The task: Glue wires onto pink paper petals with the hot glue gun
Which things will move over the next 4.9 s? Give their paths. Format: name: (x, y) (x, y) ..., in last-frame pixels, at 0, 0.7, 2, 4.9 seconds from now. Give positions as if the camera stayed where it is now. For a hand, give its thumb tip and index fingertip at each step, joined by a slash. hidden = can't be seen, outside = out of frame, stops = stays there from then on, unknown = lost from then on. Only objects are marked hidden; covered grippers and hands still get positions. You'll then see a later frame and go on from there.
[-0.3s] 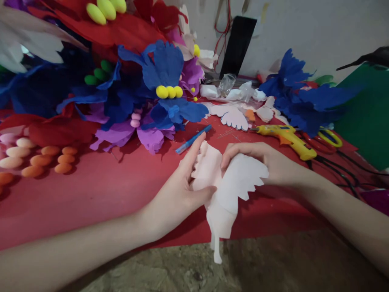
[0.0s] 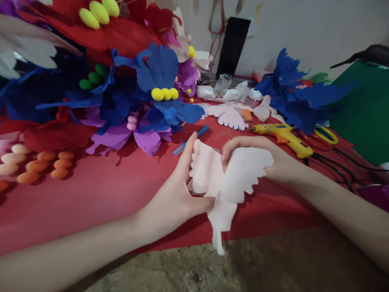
pink paper cutout with pen-marked edge: (207, 169) (206, 153) (206, 151) (198, 169)
pink paper petal cutout: (237, 180) (245, 167) (263, 179) (249, 261)
left hand: (223, 200)/(188, 134) (230, 194)/(189, 131) (224, 188)/(203, 167) (234, 252)/(210, 254)
right hand: (238, 176)/(227, 165) (234, 167)/(228, 157) (280, 187)/(247, 181) (208, 181)/(207, 183)

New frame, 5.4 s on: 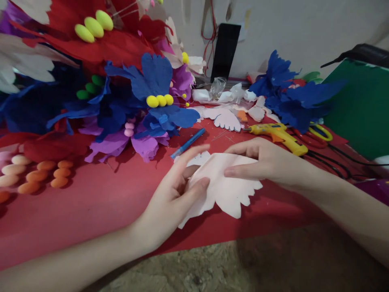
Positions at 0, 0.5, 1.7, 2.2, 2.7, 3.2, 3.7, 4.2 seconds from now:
pink paper petal cutout: (222, 185) (218, 172) (209, 172) (209, 175) (218, 190) (217, 191) (219, 199) (225, 204)
left hand: (211, 178)/(214, 159) (220, 191)/(222, 201) (198, 167)/(188, 180) (202, 167)/(210, 173) (213, 181)/(212, 178) (213, 182)/(215, 198) (215, 189)/(223, 214) (214, 194)/(223, 215)
right hand: (222, 175)/(218, 174) (225, 177)/(205, 177) (214, 217)/(213, 201) (215, 212)/(212, 197) (219, 177)/(215, 166) (219, 171)/(204, 162) (225, 184)/(208, 179) (218, 179)/(218, 183)

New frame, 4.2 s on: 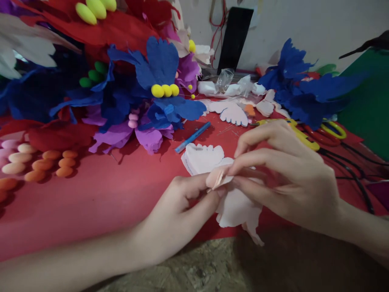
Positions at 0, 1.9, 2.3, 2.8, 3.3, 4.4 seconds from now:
pink paper petal cutout: (234, 199) (227, 177) (208, 163) (205, 161) (205, 162) (219, 168)
left hand: (221, 188)/(231, 210) (204, 165)/(209, 166) (199, 160)/(204, 158) (196, 159)/(198, 159) (195, 154)/(198, 151) (220, 168)/(229, 159)

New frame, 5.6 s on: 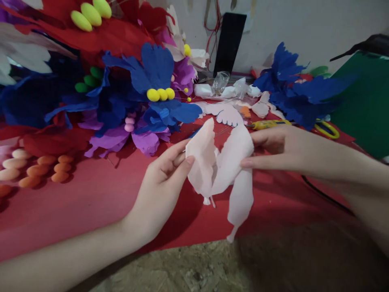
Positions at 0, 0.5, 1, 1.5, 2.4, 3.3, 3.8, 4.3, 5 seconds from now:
pink paper petal cutout: (202, 158) (195, 148) (195, 149) (197, 150) (229, 269) (221, 168) (221, 184) (221, 187) (218, 177)
pink paper petal cutout: (237, 170) (270, 167) (292, 175) (268, 169) (212, 127) (212, 145) (212, 157) stops
left hand: (199, 155)/(202, 139) (187, 147)/(191, 138) (187, 147)/(192, 138) (188, 147)/(195, 144) (231, 259)/(261, 277) (224, 192)/(218, 196) (214, 168)/(222, 205) (214, 174)/(219, 210) (209, 177)/(199, 196)
right hand: (237, 165)/(233, 168) (275, 176)/(260, 169) (298, 167)/(281, 176) (275, 164)/(281, 171) (240, 155)/(222, 152) (217, 179)/(211, 177) (213, 205)/(199, 175) (214, 213)/(195, 169) (222, 174)/(204, 163)

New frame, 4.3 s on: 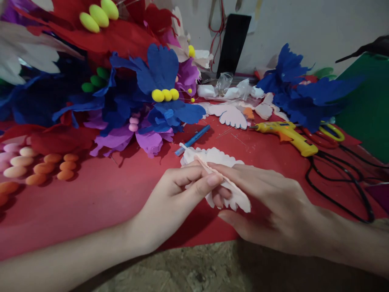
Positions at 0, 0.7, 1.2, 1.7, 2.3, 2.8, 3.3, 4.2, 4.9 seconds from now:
pink paper petal cutout: (226, 188) (222, 178) (242, 178) (262, 143) (238, 163) (273, 197) (279, 225) hidden (254, 235)
pink paper petal cutout: hidden hidden hidden hidden hidden (231, 167) (238, 178) (234, 157) (248, 137)
left hand: (219, 175)/(224, 212) (214, 178)/(204, 197) (207, 165)/(195, 187) (186, 148)/(185, 136) (217, 168)/(216, 178) (223, 199)/(232, 205) (216, 218)/(238, 228) unknown
right hand: (219, 214)/(200, 170) (227, 175)/(208, 164) (267, 113)/(262, 120) (261, 118)/(253, 120) (245, 130)/(243, 146) (239, 131)/(229, 147) (239, 161)/(237, 162) (241, 133)/(243, 131) (271, 119)/(247, 114)

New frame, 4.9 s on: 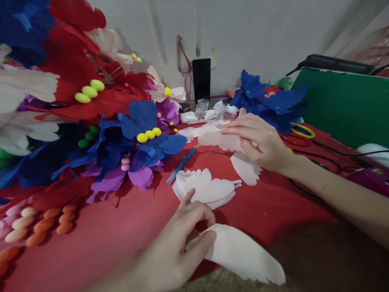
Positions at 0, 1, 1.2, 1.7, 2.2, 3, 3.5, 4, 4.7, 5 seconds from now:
pink paper petal cutout: (243, 254) (241, 261) (238, 256) (230, 239) (250, 128) (330, 180) (324, 177) (239, 221) (208, 253) (202, 251)
pink paper petal cutout: (207, 188) (207, 188) (195, 179) (186, 181) (187, 192) hidden hidden hidden (205, 192) (205, 192)
pink paper petal cutout: (234, 150) (266, 149) (320, 175) (320, 175) (320, 175) (341, 174) (323, 180) (241, 215) hidden hidden
left hand: (210, 232)/(210, 238) (212, 236)/(213, 243) (209, 234)/(210, 245) (201, 219)/(205, 230) (237, 114)/(234, 114) (328, 177)/(350, 188) (341, 161)/(329, 172) (237, 193)/(228, 202) (185, 230)/(199, 231) (182, 226)/(200, 213)
right hand: (237, 140)/(218, 139) (216, 164)/(218, 178) (197, 199)/(202, 204) (191, 196)/(179, 191) (191, 197)/(184, 197) unknown

